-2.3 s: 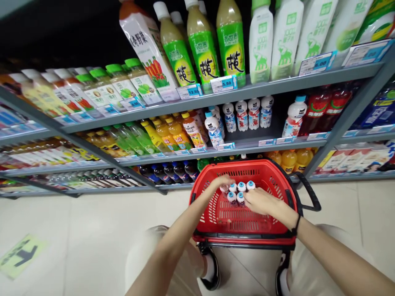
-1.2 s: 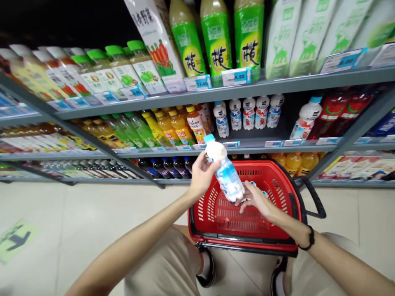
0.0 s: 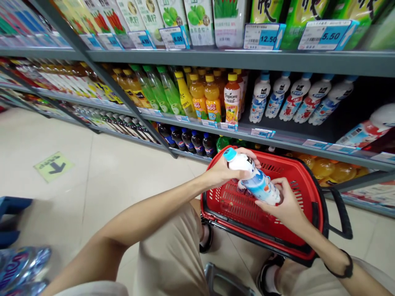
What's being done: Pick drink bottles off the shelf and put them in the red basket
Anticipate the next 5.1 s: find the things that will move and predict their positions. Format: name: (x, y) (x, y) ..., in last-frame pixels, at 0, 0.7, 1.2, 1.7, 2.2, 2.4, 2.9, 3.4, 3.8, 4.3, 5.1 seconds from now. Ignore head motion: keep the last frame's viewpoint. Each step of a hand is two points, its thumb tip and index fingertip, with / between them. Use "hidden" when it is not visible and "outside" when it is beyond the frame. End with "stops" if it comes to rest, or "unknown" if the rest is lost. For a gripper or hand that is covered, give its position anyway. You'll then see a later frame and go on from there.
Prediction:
left hand: (253, 176)/(254, 159) (254, 175)/(258, 156) (248, 169)/(249, 155) (250, 168)/(254, 150) (252, 161)/(249, 149) (253, 165)/(250, 151) (251, 161)/(247, 155) (249, 155)/(247, 153) (250, 156)/(247, 157) (250, 156)/(247, 155) (255, 165)/(255, 150)
right hand: (256, 202)/(269, 185) (265, 200)/(280, 184) (260, 205)/(268, 192) (277, 184)/(262, 203) (266, 193)/(264, 189) (272, 188)/(260, 201) (270, 185)/(258, 206) (272, 191)/(260, 196) (278, 186)/(260, 206) (261, 196)/(261, 192) (252, 201)/(258, 191)

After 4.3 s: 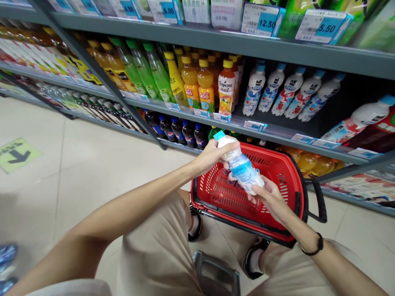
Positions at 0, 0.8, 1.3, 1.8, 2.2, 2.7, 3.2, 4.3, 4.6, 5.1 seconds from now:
white drink bottle with blue cap and label: (240, 165) (242, 168) (250, 167) (233, 179) (225, 177) stops
white drink bottle with blue cap and label: (254, 90) (254, 90) (254, 90) (254, 90) (254, 90) (254, 90) (254, 90) (248, 106) (241, 156) (239, 166)
left hand: (242, 145)/(239, 146) (246, 154)/(247, 141) (241, 152)/(243, 142) (241, 176)/(237, 163) (224, 181)/(224, 174) (228, 177)/(225, 171) (249, 143)/(246, 143) (262, 116)/(247, 108) (252, 157)/(243, 146) (248, 168)/(246, 153)
right hand: (251, 185)/(250, 182) (241, 190)/(248, 182) (264, 172)/(245, 189) (247, 197)/(250, 199) (251, 199)/(255, 195) unknown

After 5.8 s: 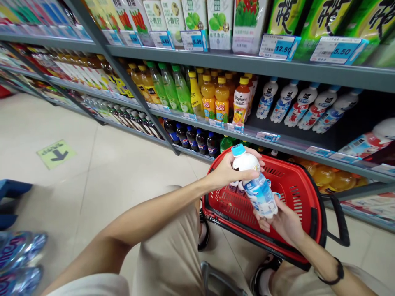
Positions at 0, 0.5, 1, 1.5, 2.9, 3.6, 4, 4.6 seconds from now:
white drink bottle with blue cap and label: (255, 182) (253, 179) (250, 182) (248, 183) (254, 179) (258, 182) (259, 170) (257, 173)
left hand: (260, 178)/(259, 160) (257, 170)/(256, 158) (251, 159)/(253, 159) (249, 158)/(249, 163) (252, 153)/(252, 154) (254, 165)/(261, 149) (250, 150)/(250, 145) (249, 150)/(249, 145)
right hand: (272, 194)/(258, 209) (267, 194)/(255, 205) (251, 210)/(261, 194) (253, 216)/(256, 202) (261, 201)/(259, 197) (273, 196)/(257, 221) (273, 195)/(265, 198) (271, 201)/(274, 191)

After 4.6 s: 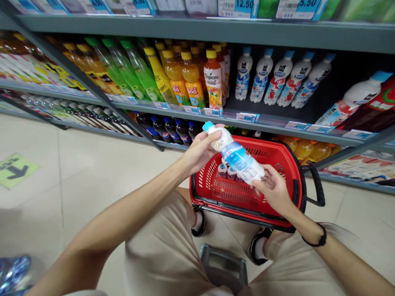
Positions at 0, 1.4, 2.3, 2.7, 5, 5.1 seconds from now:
white drink bottle with blue cap and label: (235, 155) (231, 156) (237, 158) (237, 160) (268, 191) (268, 190)
left hand: (222, 132)/(224, 127) (216, 125)/(224, 124) (221, 130)/(227, 129) (225, 133)/(231, 134) (220, 93)/(207, 76) (221, 94)/(209, 83)
right hand: (251, 180)/(255, 171) (247, 179)/(244, 178) (259, 164)/(245, 187) (258, 167)/(247, 196) (255, 184)/(260, 187) (259, 185)/(263, 189)

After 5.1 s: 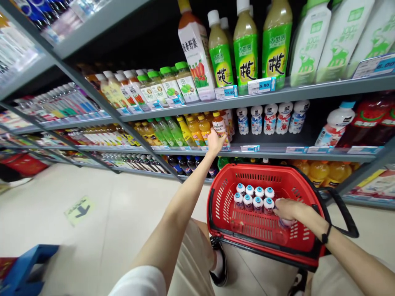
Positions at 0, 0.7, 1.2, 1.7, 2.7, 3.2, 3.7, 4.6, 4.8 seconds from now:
white drink bottle with blue cap and label: (286, 218) hidden hidden hidden hidden hidden (256, 212) stops
Tropicana juice bottle with yellow cap: (220, 129) (242, 178) (233, 182) (240, 194) (237, 185) (238, 185) (238, 181) stops
left hand: (227, 134)/(218, 129) (243, 176)/(242, 168) (236, 185)/(238, 173) (243, 213)/(246, 187) (235, 179)/(238, 171) (233, 169)/(236, 165) (233, 163)/(234, 163) (230, 161)/(235, 161) (231, 160)/(234, 162)
right hand: (275, 212)/(279, 216) (257, 190)/(244, 199) (246, 208)/(251, 194) (251, 213)/(256, 196) (251, 211)/(252, 201) (256, 193)/(249, 207) (250, 198)/(256, 195) (255, 191)/(252, 197) (248, 198)/(256, 188)

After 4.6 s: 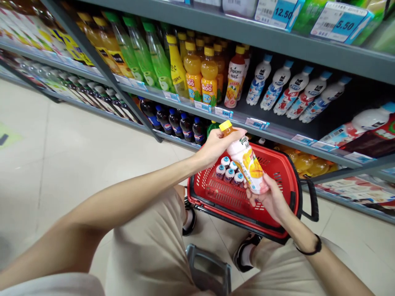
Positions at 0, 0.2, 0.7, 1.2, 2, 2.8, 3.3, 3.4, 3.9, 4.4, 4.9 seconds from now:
Tropicana juice bottle with yellow cap: (245, 159) (244, 157) (244, 157) (247, 158) (242, 156) (246, 155) (258, 161) (259, 165) (250, 166) (252, 173) (252, 196)
left hand: (246, 132)/(246, 133) (243, 130)/(242, 134) (247, 136)/(246, 135) (249, 142)/(248, 132) (242, 132)/(238, 136) (244, 136)/(242, 131) (255, 163)/(259, 138) (257, 172)/(259, 143) (259, 166)/(244, 147) (265, 179)/(267, 154) (263, 215)/(268, 175)
right hand: (261, 174)/(251, 178) (250, 181)/(256, 170) (249, 184)/(253, 175) (257, 182)/(247, 187) (248, 186)/(258, 169) (267, 175)/(256, 176) (264, 175)/(252, 187) (262, 175)/(250, 188) (257, 174)/(243, 184) (254, 178)/(243, 196) (237, 208)/(239, 226)

